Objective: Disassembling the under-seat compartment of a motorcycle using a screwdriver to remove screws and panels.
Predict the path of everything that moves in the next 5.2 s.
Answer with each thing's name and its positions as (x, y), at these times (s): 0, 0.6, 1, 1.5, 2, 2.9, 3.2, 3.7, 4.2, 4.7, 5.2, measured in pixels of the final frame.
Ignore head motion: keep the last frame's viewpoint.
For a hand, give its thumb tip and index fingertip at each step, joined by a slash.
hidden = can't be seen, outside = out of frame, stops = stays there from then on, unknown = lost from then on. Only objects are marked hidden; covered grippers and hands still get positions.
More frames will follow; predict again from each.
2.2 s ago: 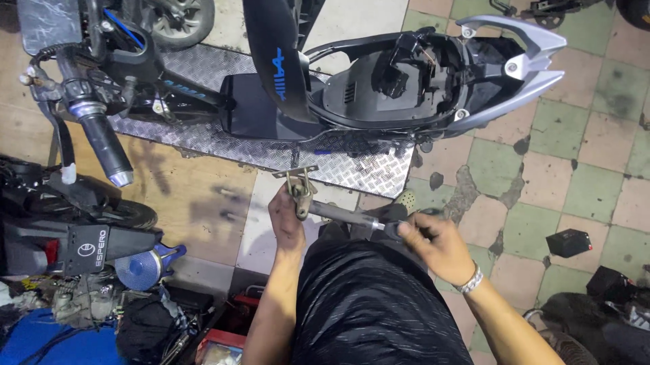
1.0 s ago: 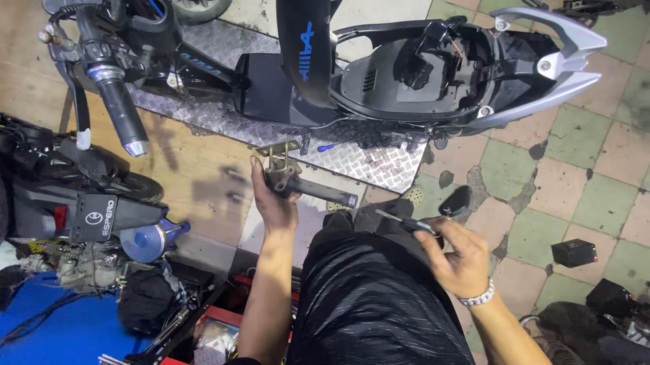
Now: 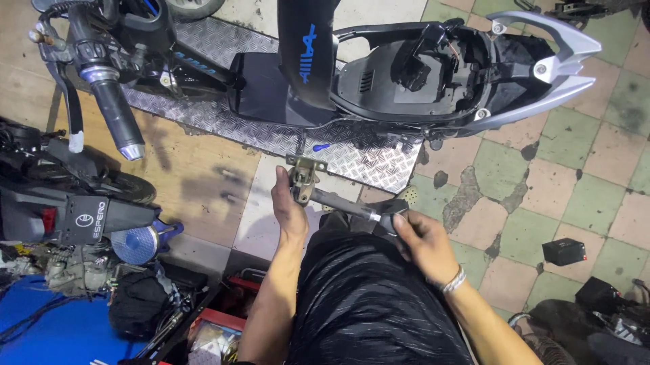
metal seat lock with long barrel: (327, 198) (333, 206) (324, 219) (308, 273) (373, 291) (340, 264) (354, 259) (346, 261) (337, 219) (305, 205) (302, 193)
key with black fob: (392, 219) (398, 234) (397, 228) (484, 177) (433, 252) (358, 278) (373, 272) (365, 274) (339, 236) (319, 207) (330, 207)
small steel tray: hidden (276, 283) (276, 283) (276, 283) (276, 283) (276, 283) (284, 285) (281, 281) (302, 206) (302, 205) (308, 198)
left hand: (280, 170)/(313, 177) (283, 180)/(317, 188) (273, 207)/(308, 215) (257, 289)/(285, 277) (326, 297)/(332, 281) (306, 282)/(315, 292) (304, 290)/(299, 296) (308, 266)/(312, 274) (325, 203)/(328, 206) (304, 215)/(301, 215) (314, 221)/(312, 222)
right hand: (398, 218)/(398, 240) (403, 227)/(396, 244) (399, 225)/(407, 246) (471, 181)/(481, 180) (406, 252)/(401, 244) (352, 271)/(358, 273) (369, 268)/(373, 268) (361, 272)/(365, 274) (341, 231)/(349, 232) (313, 212)/(319, 208) (326, 208)/(328, 204)

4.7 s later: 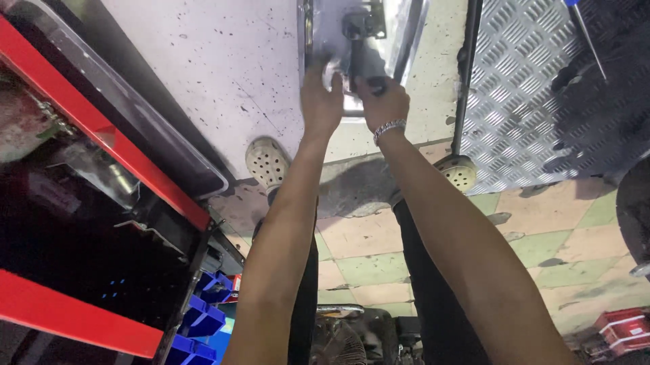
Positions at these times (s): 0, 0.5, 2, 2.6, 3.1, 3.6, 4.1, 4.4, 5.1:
metal seat lock with long barrel: (359, 43) (388, 11) stops
key with black fob: (377, 86) (404, 128) outside outside outside hidden hidden hidden hidden
small steel tray: (361, 41) (374, 32) (537, 71) stops
blue-handled screwdriver: (584, 30) (584, 30) hidden hidden hidden hidden hidden (554, 38) hidden
left hand: (340, 72)/(329, 58) (331, 93)/(323, 84) unknown
right hand: (356, 80)/(369, 83) (401, 124)/(401, 108) outside outside outside outside (590, 189)/(571, 180) outside/(633, 204) unknown

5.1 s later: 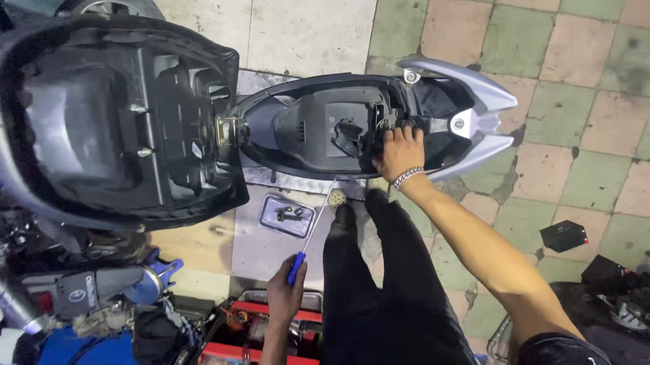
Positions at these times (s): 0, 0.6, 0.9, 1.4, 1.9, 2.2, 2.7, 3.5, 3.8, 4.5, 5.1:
blue-handled screwdriver: (310, 235) (345, 198) (348, 184) (352, 178) (326, 213) (334, 212) (331, 209) (307, 183) (315, 152) (325, 120) (336, 107)
black plastic panel with red connector: (366, 137) (362, 131) (358, 134) (358, 136) (351, 165) (352, 168) (356, 174) (392, 136) (399, 96) (381, 63) (381, 63)
left hand: (304, 265)/(300, 257) (337, 229)/(327, 218) (339, 212)/(331, 201) (334, 212)/(330, 199) (313, 251)/(300, 238) (322, 242)/(313, 227) (314, 237)/(307, 222) (298, 219)/(294, 214) (301, 179)/(297, 178) (315, 135)/(307, 131) (325, 122)/(319, 113)
right hand: (373, 159)/(389, 139) (383, 142)/(381, 129) (382, 143)/(380, 128) (383, 145)/(382, 132) (364, 174)/(363, 156) (374, 172)/(368, 154) (376, 177)/(370, 161) (426, 141)/(422, 124) (413, 109)/(409, 112) (357, 110)/(354, 107) (350, 103)/(351, 102)

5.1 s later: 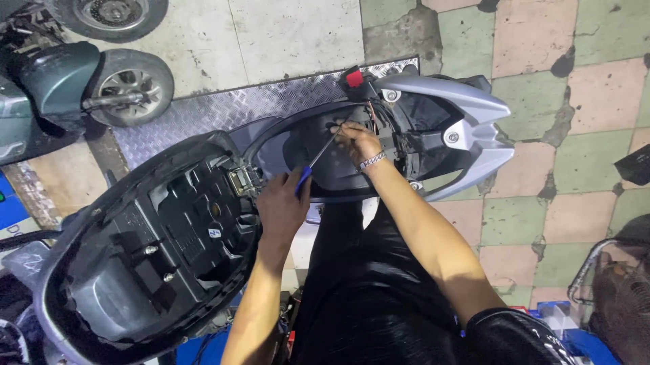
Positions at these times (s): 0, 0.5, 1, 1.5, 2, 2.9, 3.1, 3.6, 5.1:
blue-handled screwdriver: (317, 159) (309, 140) (312, 132) (311, 144) (318, 139) (309, 146) (290, 146) (285, 147) (368, 245)
left hand: (311, 178)/(303, 170) (304, 139)/(290, 151) (288, 134)/(290, 142) (291, 168)/(286, 165) (290, 177)/(303, 157) (289, 157)/(260, 171) (261, 142)/(268, 175) (264, 140)/(257, 174) (327, 166)/(321, 164)
right hand: (339, 126)/(341, 123) (331, 121)/(331, 119) (325, 118)/(322, 117) (321, 121)/(317, 121) (313, 121)/(310, 128) (324, 118)/(313, 118) (317, 123)/(309, 124) (318, 129)/(305, 124) (353, 200)/(353, 201)

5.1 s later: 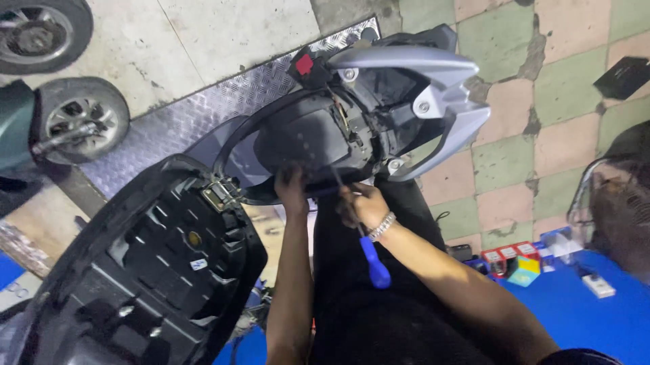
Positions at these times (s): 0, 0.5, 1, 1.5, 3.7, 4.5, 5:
blue-handled screwdriver: (362, 233) (347, 230) (327, 231) (324, 219) (314, 221) stops
left hand: (302, 160)/(295, 160) (337, 239)/(333, 245) (327, 267)/(317, 248) (318, 253)/(316, 239) (298, 239)/(305, 271) (323, 259)/(301, 268) (297, 252)/(292, 282)
right hand: (337, 192)/(337, 192) (349, 196)/(340, 196) (333, 195)/(331, 194) (334, 184)/(333, 188) (327, 181)/(327, 187) (327, 186)/(325, 184) (330, 188)/(328, 185)

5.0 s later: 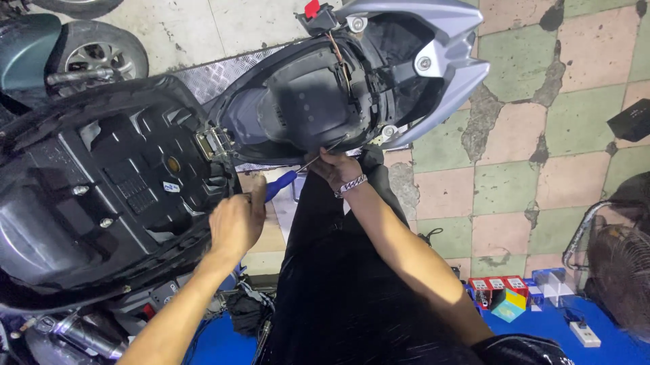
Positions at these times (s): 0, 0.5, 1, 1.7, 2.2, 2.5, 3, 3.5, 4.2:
blue-handled screwdriver: (295, 173) (293, 169) (297, 169) (317, 184) (373, 197) (373, 161) (345, 207) (586, 270) (443, 250)
gray vented cover panel: (308, 107) (308, 107) (308, 107) (308, 107) (308, 107) (306, 106) (280, 129) (482, 203) (493, 141)
left hand: (267, 184)/(257, 219) (272, 181)/(252, 194) (283, 189)/(260, 187) (327, 130)/(319, 139) (333, 129)/(337, 136) (306, 139)/(308, 147) (252, 150)/(261, 170) (293, 182)/(304, 191) (323, 167)/(330, 166)
right hand: (318, 149)/(318, 148) (322, 142)/(320, 144) (323, 139)/(323, 142) (329, 143)/(333, 151) (364, 141)/(371, 146) (353, 124)/(370, 127) (337, 153)/(343, 171) (550, 254)/(552, 259) (429, 216)/(423, 219)

